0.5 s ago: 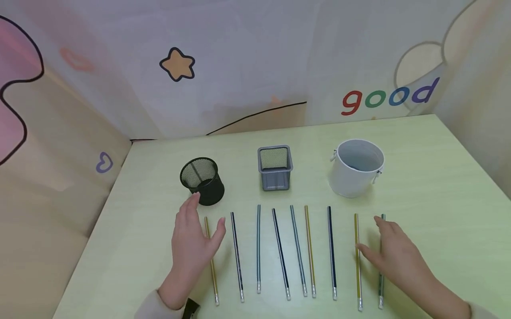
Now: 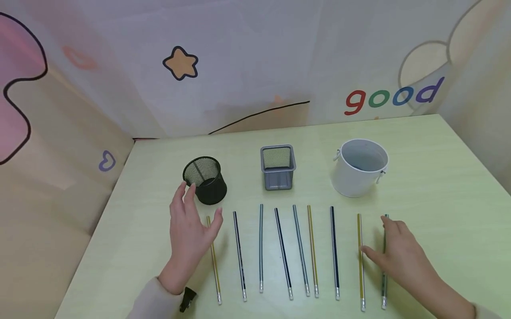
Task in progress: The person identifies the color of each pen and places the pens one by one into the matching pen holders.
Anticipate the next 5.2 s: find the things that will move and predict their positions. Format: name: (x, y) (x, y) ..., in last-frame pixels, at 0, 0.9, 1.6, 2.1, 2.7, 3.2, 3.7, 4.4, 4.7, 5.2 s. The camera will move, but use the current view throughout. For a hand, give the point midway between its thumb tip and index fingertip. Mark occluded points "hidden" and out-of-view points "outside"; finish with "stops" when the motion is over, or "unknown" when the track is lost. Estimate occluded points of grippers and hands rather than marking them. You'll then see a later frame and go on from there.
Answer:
left hand: (212, 195) (206, 188) (204, 181) (202, 177) (201, 176) (203, 174) stops
right hand: (368, 229) (376, 233) (375, 233) (377, 233) (375, 237) (375, 238) (375, 238) (376, 239) (377, 239) (378, 235)

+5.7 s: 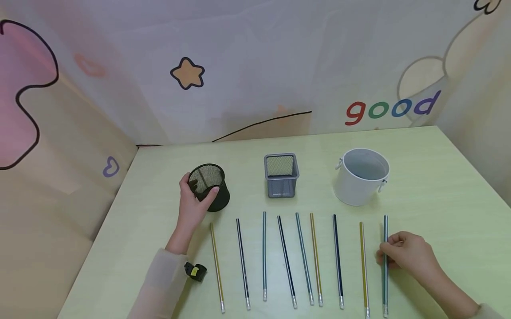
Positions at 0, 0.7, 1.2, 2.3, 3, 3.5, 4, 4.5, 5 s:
teal pencil with eraser: (386, 266) (384, 264) (381, 259) (373, 243) (375, 230) (367, 228) (353, 225) (342, 224) (332, 226)
right hand: (377, 241) (376, 237) (372, 233) (365, 226) (370, 223) (363, 222) (350, 218) (338, 217) (327, 219)

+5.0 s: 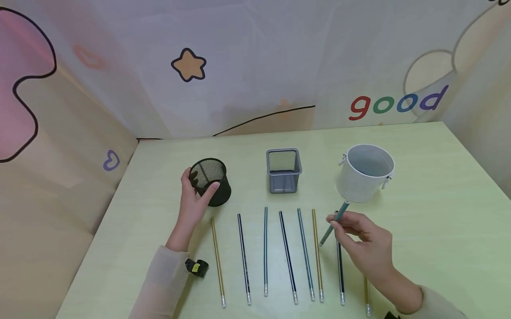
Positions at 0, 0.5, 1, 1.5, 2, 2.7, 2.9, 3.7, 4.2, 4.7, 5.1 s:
teal pencil with eraser: (335, 223) (322, 223) (309, 218) (301, 213) (291, 210) (283, 205) (281, 203) (269, 183) (259, 173) (246, 173) (239, 172)
right hand: (330, 216) (318, 217) (307, 212) (298, 210) (290, 208) (283, 203) (281, 200) (271, 181) (259, 170) (246, 169) (240, 169)

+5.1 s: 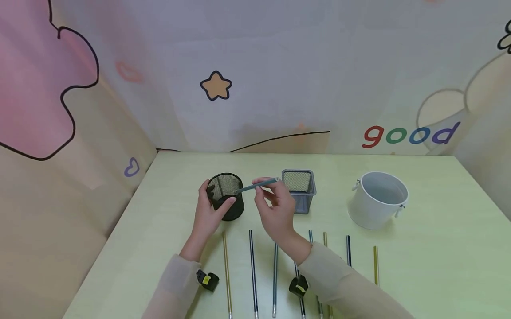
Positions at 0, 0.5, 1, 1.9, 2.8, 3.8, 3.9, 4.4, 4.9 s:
teal pencil with eraser: (255, 186) (247, 189) (240, 191) (235, 193) stops
right hand: (258, 184) (253, 188) (248, 188) (243, 191) (245, 192) (270, 198) (274, 197) (289, 202) (298, 212)

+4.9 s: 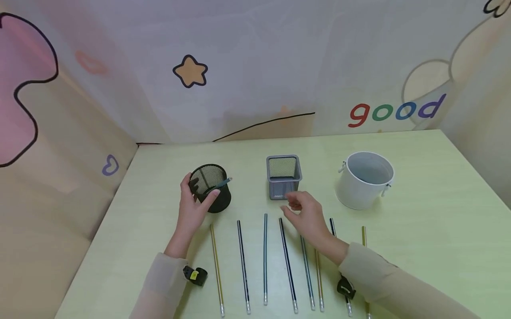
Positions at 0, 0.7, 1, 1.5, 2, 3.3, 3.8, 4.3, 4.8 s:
teal pencil with eraser: (306, 262) (306, 262) (306, 262) (305, 262) (303, 262) (300, 260) (301, 258) (302, 253) (303, 250)
right hand: (285, 200) (294, 213) (296, 219) (298, 228) (295, 235) (297, 235) (297, 231) (297, 225) (297, 222)

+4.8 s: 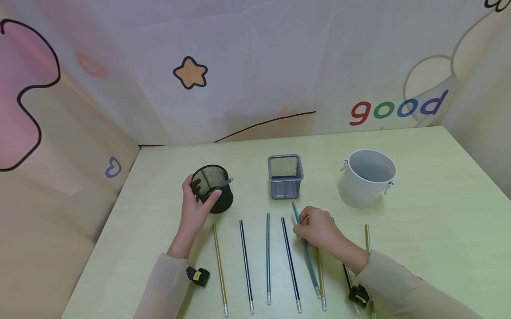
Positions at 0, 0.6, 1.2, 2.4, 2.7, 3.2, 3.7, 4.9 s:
teal pencil with eraser: (306, 250) (309, 245) (308, 237) (297, 207) (296, 203) (292, 198) (287, 189) (266, 181)
right hand: (300, 221) (303, 218) (303, 213) (299, 198) (299, 197) (296, 193) (292, 186) (272, 179)

